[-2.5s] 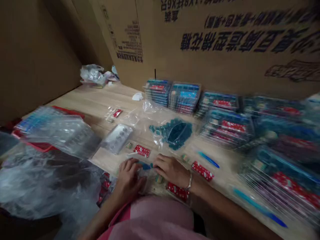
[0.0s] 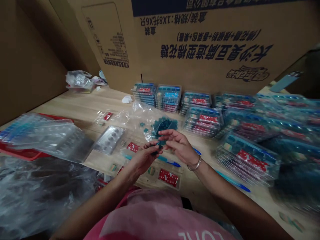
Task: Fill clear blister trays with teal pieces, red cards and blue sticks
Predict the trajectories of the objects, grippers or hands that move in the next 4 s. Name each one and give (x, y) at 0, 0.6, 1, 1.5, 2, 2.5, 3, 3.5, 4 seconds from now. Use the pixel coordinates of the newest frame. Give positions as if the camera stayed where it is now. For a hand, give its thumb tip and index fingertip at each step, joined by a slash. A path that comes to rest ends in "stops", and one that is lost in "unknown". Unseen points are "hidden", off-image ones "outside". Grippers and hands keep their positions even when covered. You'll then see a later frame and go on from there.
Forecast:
teal square piece: hidden (158, 156) (147, 151) (145, 150) hidden hidden hidden hidden (146, 153)
teal square piece: hidden hidden hidden hidden hidden (130, 165) (136, 161) (141, 165) (136, 179)
left hand: (161, 147)/(158, 145) (131, 163)/(132, 163) (125, 164)/(126, 163) (125, 163)/(127, 162) (113, 153)/(122, 153) (123, 153)/(135, 150) (134, 160)/(137, 161) unknown
right hand: (164, 144)/(160, 136) (160, 160)/(156, 158) (150, 153)/(146, 155) (148, 154)/(144, 153) (145, 156)/(139, 150) (134, 164)/(129, 164) (138, 163)/(136, 162) (147, 167)/(145, 165) (141, 183)/(141, 181)

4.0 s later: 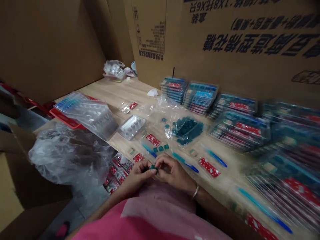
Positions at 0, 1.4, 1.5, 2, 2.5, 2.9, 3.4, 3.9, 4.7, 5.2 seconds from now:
clear blister lid with square pockets: (156, 151) (156, 151) (156, 151) (154, 153) (155, 151) (155, 152) (152, 149) (166, 157) (194, 154) (209, 166)
teal square piece: (166, 147) (166, 147) (166, 147) (166, 147) (167, 148) (168, 150) (168, 148) (185, 158) (218, 169) (226, 187)
teal square piece: (153, 167) (149, 151) (149, 151) (150, 150) (150, 149) (149, 150) (146, 148) (160, 154) (185, 149) (201, 161)
teal square piece: hidden hidden hidden (144, 154) (144, 150) (143, 150) (138, 147) (153, 152) (179, 153) (194, 154)
left hand: (157, 171)/(153, 173) (149, 167)/(147, 161) (149, 172)/(146, 164) (139, 158)/(139, 155) (139, 154)/(140, 148) (143, 151)/(139, 145) (146, 148)/(139, 143) (153, 144)/(157, 146) (185, 147)/(185, 142) (164, 170)/(167, 168)
right hand: (157, 172)/(158, 171) (151, 171)/(150, 172) (151, 178)/(150, 177) (145, 155)/(144, 155) (167, 147)/(165, 149) (171, 151)/(167, 151) (174, 150)/(171, 146) (178, 154)/(178, 145) (219, 146)/(205, 145) (226, 167)/(220, 161)

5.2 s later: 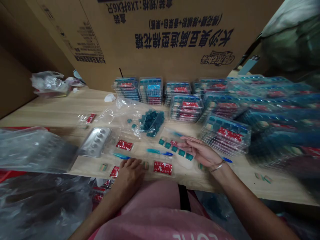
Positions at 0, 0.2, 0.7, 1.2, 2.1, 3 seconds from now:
clear blister lid with square pockets: (176, 147) (174, 148) (168, 150) (157, 162) (159, 163) (159, 166)
teal square piece: (190, 157) (187, 157) (181, 157) hidden hidden hidden
teal square piece: (168, 145) (165, 147) (159, 149) (151, 159) hidden hidden
teal square piece: (162, 142) (159, 143) (153, 147) (144, 158) hidden hidden
left hand: (142, 170)/(145, 167) (138, 170)/(139, 162) (135, 169)/(137, 163) (132, 167)/(135, 157) (150, 176)/(149, 171) (153, 187)/(157, 176)
right hand: (185, 141)/(181, 138) (183, 141)/(178, 139) (177, 142)/(171, 140) (168, 173)/(159, 169) (160, 182)/(158, 174) (157, 180)/(151, 173)

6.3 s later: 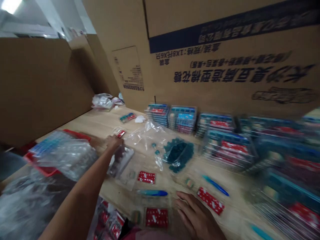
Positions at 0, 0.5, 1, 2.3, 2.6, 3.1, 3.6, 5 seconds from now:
clear tray with red card and blue stick: (151, 209) (153, 206) (145, 197) (174, 220) stops
clear tray with red card and blue stick: (118, 135) (121, 123) (126, 150) (131, 192) stops
clear blister lid with square pockets: hidden hidden hidden hidden hidden (165, 203) (186, 215) (188, 194)
clear blister lid with square pockets: hidden hidden hidden hidden (121, 149) (164, 205) (186, 216) (188, 194)
left hand: (123, 139)/(120, 137) (121, 130)/(120, 130) (125, 160)/(123, 159) (141, 173)/(132, 157) (132, 164)/(132, 166) (156, 235)/(160, 234) outside/(175, 207) (194, 228)/(176, 188)
right hand: (184, 209)/(175, 204) (166, 222)/(160, 193) (148, 200)/(145, 181) (193, 221)/(187, 202) (197, 215)/(190, 203) (173, 185)/(171, 171) outside/(185, 200) (194, 219)/(186, 194)

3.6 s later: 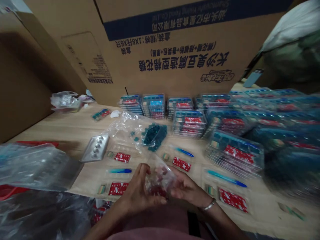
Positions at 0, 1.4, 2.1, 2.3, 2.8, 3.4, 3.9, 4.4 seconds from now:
clear blister lid with square pockets: (160, 179) (161, 165) (161, 170) (155, 162) (145, 166) (143, 155) (158, 149) (187, 143)
clear blister lid with square pockets: (158, 179) (160, 163) (162, 167) (152, 156) (135, 163) (130, 143) (92, 142) (90, 129)
left hand: (166, 202)/(153, 178) (167, 186)/(153, 164) (162, 178)/(151, 166) (167, 187)/(152, 159) (152, 188)/(144, 152) (138, 169)/(135, 148) (99, 146)/(98, 136) (96, 154)/(100, 145)
right hand: (174, 194)/(158, 169) (165, 178)/(160, 165) (164, 175)/(158, 166) (161, 170)/(160, 167) (150, 175)/(148, 174) (145, 165)/(142, 166) (168, 143)/(169, 145) (189, 149)/(191, 150)

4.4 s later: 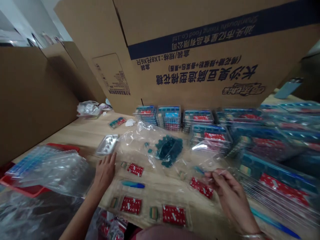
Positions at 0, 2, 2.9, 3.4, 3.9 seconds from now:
clear blister lid with square pockets: (210, 163) (137, 179) (163, 194) (164, 193) (161, 194)
teal square piece: hidden hidden (159, 168) (158, 176) (168, 185)
left hand: (111, 162)/(115, 153) (131, 178)/(130, 175) (158, 172)/(157, 170) (160, 176)/(156, 176) (158, 178)/(152, 171)
right hand: (213, 172)/(214, 172) (137, 143)/(137, 140) (160, 167)/(163, 168) (160, 178)/(163, 179) (169, 189)/(172, 190)

